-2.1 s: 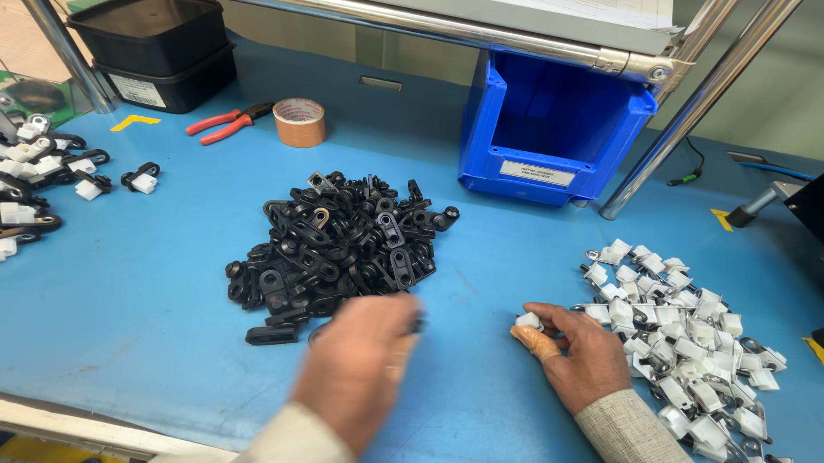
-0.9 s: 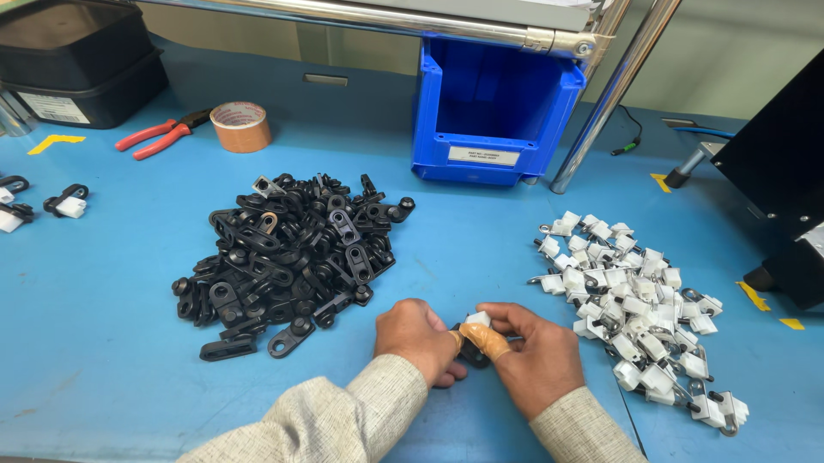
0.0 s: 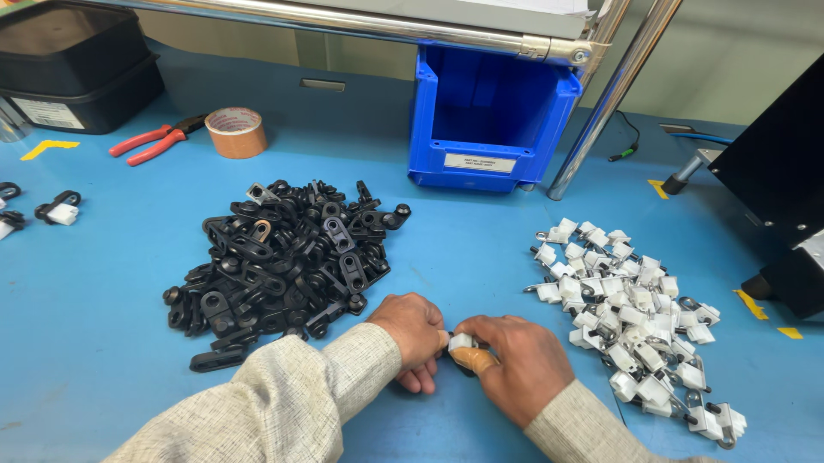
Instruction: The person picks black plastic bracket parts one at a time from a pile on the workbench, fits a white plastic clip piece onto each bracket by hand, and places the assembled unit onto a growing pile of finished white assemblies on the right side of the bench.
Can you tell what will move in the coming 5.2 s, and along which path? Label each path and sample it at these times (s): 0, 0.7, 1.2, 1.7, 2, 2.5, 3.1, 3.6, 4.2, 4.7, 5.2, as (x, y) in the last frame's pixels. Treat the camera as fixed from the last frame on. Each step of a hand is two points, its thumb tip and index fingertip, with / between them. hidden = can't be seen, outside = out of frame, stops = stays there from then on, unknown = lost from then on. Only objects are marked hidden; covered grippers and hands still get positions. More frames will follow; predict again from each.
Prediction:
black plastic bracket: (463, 363) (452, 340) (463, 357) (458, 355) (459, 360) (455, 367) (456, 370) (447, 350) (451, 359) (450, 328) (441, 332)
white plastic clip with metal tab: (461, 342) (463, 327) (462, 328) (462, 329) (461, 336) (453, 337) (453, 349) (453, 336) (454, 331) (460, 316) (453, 319)
left hand: (443, 335)/(439, 352) (458, 358)/(443, 368) (462, 345)/(444, 367) (447, 341)/(440, 361) (444, 348)/(435, 357) (431, 359)/(419, 362) (433, 344)/(428, 360) (453, 360)/(431, 372) (435, 344)/(432, 365) (453, 342)/(436, 333) (447, 351)/(447, 318)
right hand: (466, 351)/(458, 326) (467, 337)/(461, 317) (467, 338)/(461, 319) (468, 338)/(459, 323) (467, 348)/(459, 325) (456, 354)/(452, 319) (483, 363)/(449, 339) (455, 348)/(449, 319) (461, 342)/(450, 319) (464, 328)/(456, 297) (457, 331)/(452, 311)

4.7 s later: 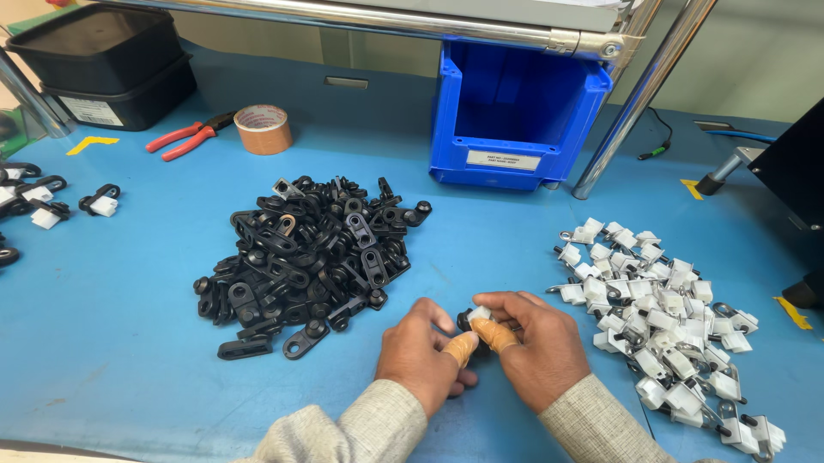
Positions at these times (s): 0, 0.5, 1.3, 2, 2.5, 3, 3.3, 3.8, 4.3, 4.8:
black plastic bracket: (469, 327) (460, 330) (463, 327) (464, 345) (464, 331) (443, 333) (446, 333) (458, 339) (475, 338) (469, 332)
white plastic clip with metal tab: (479, 315) (472, 317) (463, 321) (461, 341) (464, 327) (445, 329) (447, 337) (457, 336) (475, 339) (472, 333)
left hand: (472, 340)/(454, 331) (466, 349)/(466, 316) (465, 345)/(464, 308) (468, 362)/(466, 329) (470, 346)/(461, 316) (453, 343)/(440, 320) (463, 351)/(446, 328) (460, 341)/(455, 334) (474, 344)/(463, 344) (470, 340)/(463, 344)
right hand: (483, 327)/(476, 296) (476, 330)/(471, 310) (487, 326)/(480, 331) (496, 354)/(484, 335) (488, 339)/(480, 337) (480, 349)/(463, 335) (474, 349)/(466, 342) (487, 319)/(478, 335) (502, 317)/(485, 327) (495, 302)/(484, 321)

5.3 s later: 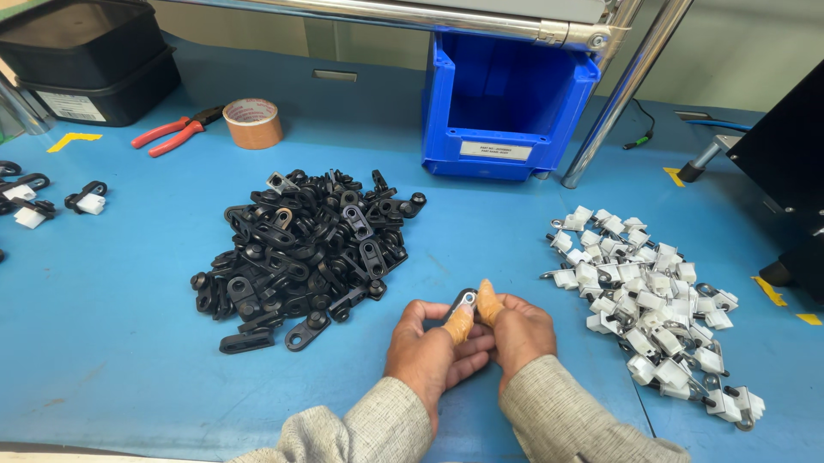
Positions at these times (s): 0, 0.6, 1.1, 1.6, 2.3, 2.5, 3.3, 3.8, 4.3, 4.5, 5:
black plastic bracket: (461, 306) (458, 293) (465, 292) (449, 300) (453, 310) (420, 320) hidden hidden hidden hidden hidden
white plastic clip with metal tab: (463, 306) (457, 296) (462, 295) (461, 300) (460, 307) (421, 314) hidden hidden hidden hidden hidden
black plastic bracket: (246, 341) (246, 341) (246, 341) (246, 341) (246, 341) (246, 341) (246, 341) (247, 330) (403, 334) (407, 337) (404, 350)
white plastic clip with metal tab: hidden hidden hidden hidden hidden hidden hidden hidden (531, 265) (522, 271) (506, 291)
left hand: (463, 304)/(459, 314) (453, 298)/(451, 308) (450, 294)/(455, 310) (441, 293)/(440, 313) (461, 327)/(450, 309) (410, 333)/(414, 306) (134, 270)/(123, 277) (256, 350)/(238, 320) (404, 349)/(403, 311) (406, 351)/(407, 333) (406, 352)/(394, 337)
right hand: (489, 304)/(479, 302) (471, 320)/(465, 301) (474, 312)/(469, 314) (461, 360)/(459, 323) (481, 316)/(465, 303) (493, 303)/(488, 286) (533, 292)/(536, 286) (532, 293)/(537, 271) (526, 269)/(525, 252) (530, 283)/(530, 251) (502, 303)/(517, 284)

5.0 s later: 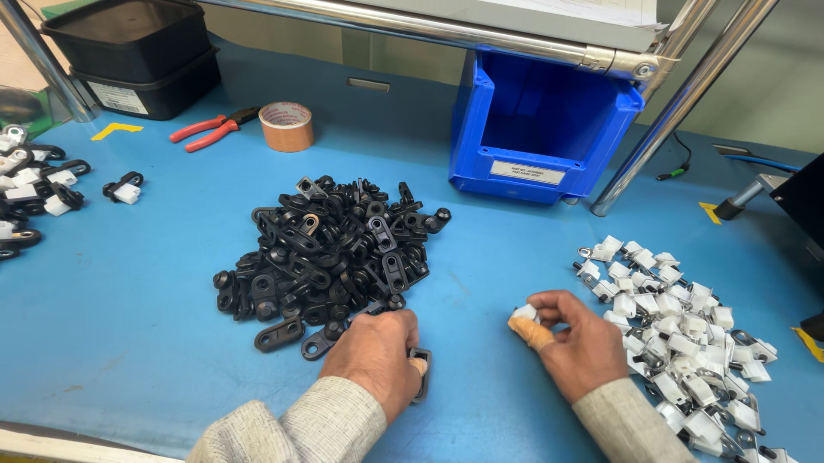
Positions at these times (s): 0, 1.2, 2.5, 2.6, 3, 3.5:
black plastic bracket: (420, 370) (492, 369) (501, 366) (500, 365) (492, 353) (484, 339)
white plastic clip with metal tab: (524, 315) (498, 348) (500, 337) (499, 338) (492, 344) (493, 331)
left hand: (419, 370)/(407, 353) (474, 350)/(468, 369) (476, 342)/(471, 363) (473, 344)/(472, 359) (470, 339)/(470, 345) (476, 370)/(470, 361)
right hand: (519, 328)/(536, 309) (510, 370)/(507, 339) (500, 353)/(509, 319) (507, 357)/(510, 319) (505, 357)/(495, 328) (509, 352)/(490, 316)

